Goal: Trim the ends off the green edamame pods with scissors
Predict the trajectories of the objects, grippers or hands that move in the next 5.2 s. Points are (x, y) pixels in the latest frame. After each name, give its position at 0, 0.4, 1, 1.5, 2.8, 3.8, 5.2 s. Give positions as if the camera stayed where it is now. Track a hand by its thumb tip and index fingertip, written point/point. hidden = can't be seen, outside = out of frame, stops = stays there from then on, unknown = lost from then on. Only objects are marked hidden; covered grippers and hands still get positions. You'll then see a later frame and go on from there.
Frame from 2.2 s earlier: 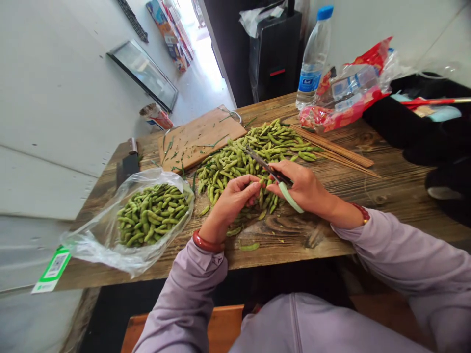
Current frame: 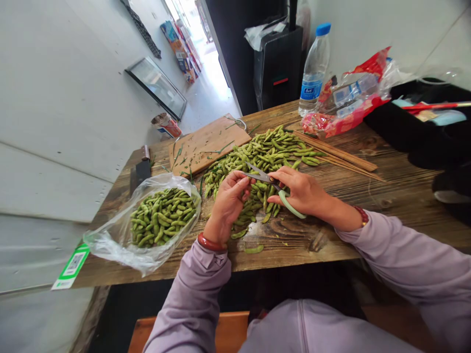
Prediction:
green edamame pod: (247, 178) (255, 180) (254, 184) (245, 188) (246, 180) (239, 175) hidden
left hand: (252, 179)/(246, 179) (262, 183)/(257, 184) (260, 185)/(261, 184) (245, 180)/(244, 172) (257, 181)/(251, 179) (246, 177)/(241, 173) (251, 184)/(248, 185)
right hand: (270, 198)/(266, 181) (269, 197)/(266, 180) (271, 196)/(269, 185) (272, 194)/(270, 181) (271, 200)/(267, 182) (273, 189)/(271, 176) (272, 192)/(270, 179)

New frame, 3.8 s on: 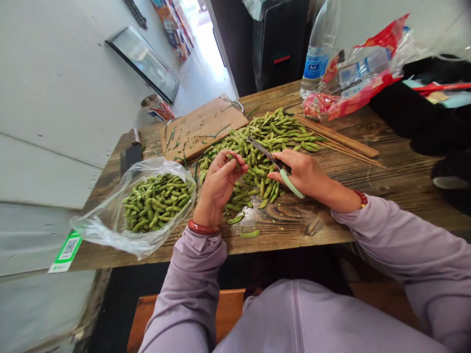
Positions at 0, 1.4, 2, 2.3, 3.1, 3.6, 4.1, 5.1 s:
scissors with pale green handles: (277, 163) (275, 165) (271, 169) (270, 172) (270, 174) (272, 166) stops
green edamame pod: hidden (237, 169) (245, 167) (246, 171) (247, 172) (242, 160) (248, 168) (241, 168)
left hand: (241, 162)/(236, 158) (246, 170)/(244, 171) (252, 168)/(247, 166) (260, 172)/(256, 169) (263, 175)/(260, 172) (247, 162)/(243, 163) (253, 167)/(249, 168) (253, 167)/(248, 170)
right hand: (269, 175)/(268, 162) (269, 178)/(267, 165) (268, 183)/(265, 167) (268, 188)/(264, 169) (267, 186)/(263, 172) (267, 183)/(265, 166) (266, 187)/(263, 166) (268, 180)/(267, 167)

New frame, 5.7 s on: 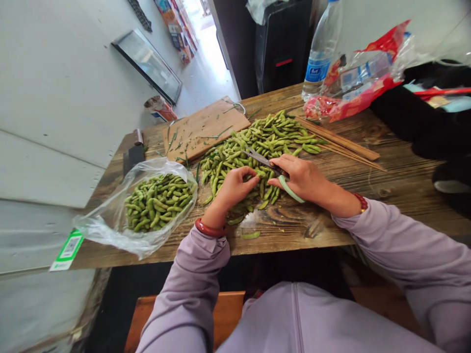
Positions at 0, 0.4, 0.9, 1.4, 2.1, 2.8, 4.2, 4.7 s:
green edamame pod: (250, 177) (246, 168) (247, 172) (246, 172) (247, 166) (249, 172) hidden hidden
left hand: (259, 179)/(257, 181) (258, 169)/(252, 168) (262, 174)/(259, 171) (260, 173)/(261, 173) (251, 168)/(246, 166) (257, 170)/(254, 173) (263, 179)/(259, 181) (257, 187)/(259, 186)
right hand: (270, 182)/(269, 168) (269, 188)/(266, 168) (268, 190)/(265, 174) (270, 188)/(266, 176) (268, 187)/(265, 168) (266, 191)/(263, 169) (269, 182)/(269, 168) (270, 181)/(269, 168)

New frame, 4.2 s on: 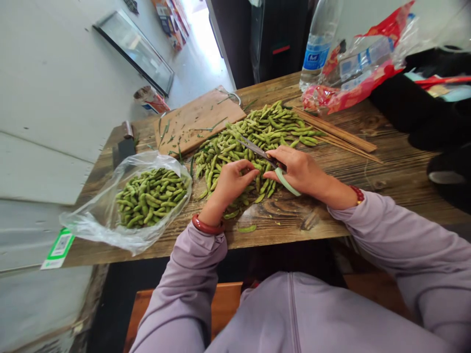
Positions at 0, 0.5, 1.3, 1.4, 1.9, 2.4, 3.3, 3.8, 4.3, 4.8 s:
green edamame pod: hidden (251, 178) (238, 165) (237, 165) (241, 166) (238, 167) (237, 157) (246, 162) (240, 158) (228, 167)
left hand: (259, 172)/(255, 175) (253, 181)/(255, 180) (254, 163)/(249, 162) (254, 164)/(249, 162) (256, 165)/(258, 162) (253, 166)/(255, 165) (245, 158)/(237, 157) (255, 164)/(246, 164) (248, 159)/(241, 159) (234, 149)/(227, 162)

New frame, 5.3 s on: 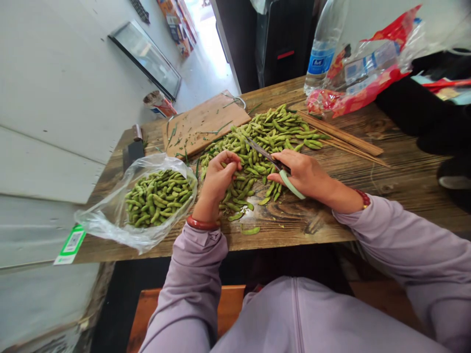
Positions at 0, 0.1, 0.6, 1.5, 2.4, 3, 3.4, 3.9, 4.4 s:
left hand: (239, 165)/(240, 163) (238, 166)/(241, 166) (239, 179)/(242, 179) (257, 166)/(255, 164) (257, 167)/(254, 167) (248, 163)/(241, 162) (250, 165)/(243, 163) (253, 167)/(246, 166) (249, 163)/(241, 162)
right hand: (268, 177)/(268, 164) (269, 177)/(268, 164) (269, 177)/(267, 164) (267, 187)/(263, 164) (268, 182)/(267, 168) stops

